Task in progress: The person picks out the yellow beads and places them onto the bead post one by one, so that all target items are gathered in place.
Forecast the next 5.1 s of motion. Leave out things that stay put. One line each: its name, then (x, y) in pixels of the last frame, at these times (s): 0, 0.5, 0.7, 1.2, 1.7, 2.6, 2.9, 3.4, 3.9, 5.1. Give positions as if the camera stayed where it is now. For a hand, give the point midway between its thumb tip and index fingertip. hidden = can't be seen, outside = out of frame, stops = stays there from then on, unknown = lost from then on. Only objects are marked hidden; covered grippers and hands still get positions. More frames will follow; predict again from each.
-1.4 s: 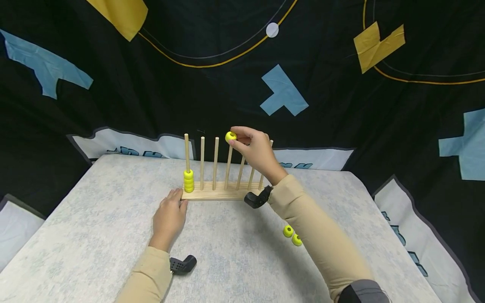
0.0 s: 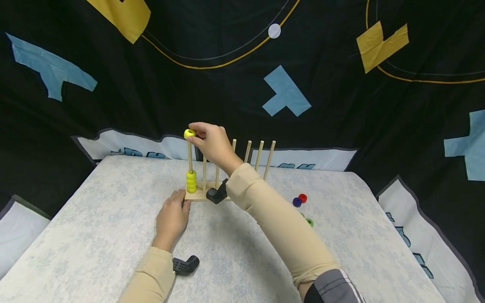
yellow bead: (189, 134) (191, 168) stops
yellow bead: (291, 231) (291, 231) (291, 231) (291, 231) (291, 231) (291, 231) (291, 230) (289, 230) (275, 214) (242, 149)
right hand: (183, 133) (192, 136) (204, 141) (245, 155) (267, 180) (283, 227) (282, 228) (279, 229) (265, 214) (234, 148)

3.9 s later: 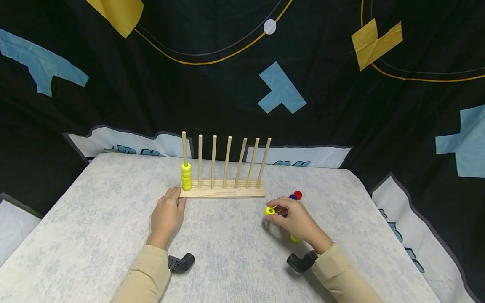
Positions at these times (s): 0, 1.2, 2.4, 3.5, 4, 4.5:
yellow bead: (270, 211) (237, 147) (184, 129) (186, 161) stops
right hand: (260, 212) (229, 145) (177, 130) (209, 146) (231, 170) (264, 181)

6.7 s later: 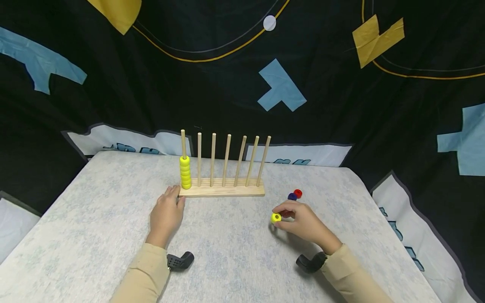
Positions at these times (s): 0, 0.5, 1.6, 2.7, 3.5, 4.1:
yellow bead: (277, 218) (253, 195) (218, 131) (183, 131) (185, 154) (185, 154)
right hand: (267, 218) (245, 195) (212, 132) (177, 130) (202, 141) (244, 163)

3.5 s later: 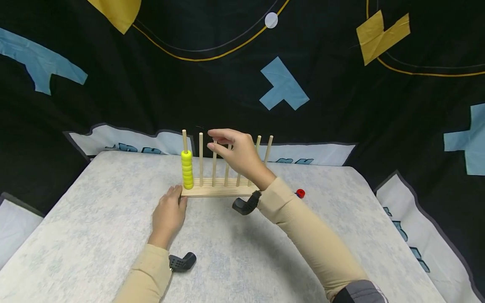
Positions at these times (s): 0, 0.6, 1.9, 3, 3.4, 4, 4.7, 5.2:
yellow bead: hidden hidden (306, 231) (280, 209) (258, 188) (240, 140) (198, 124) (184, 128)
right hand: (203, 141) (246, 163) (298, 227) (271, 210) (250, 188) (233, 139) (193, 124) (178, 127)

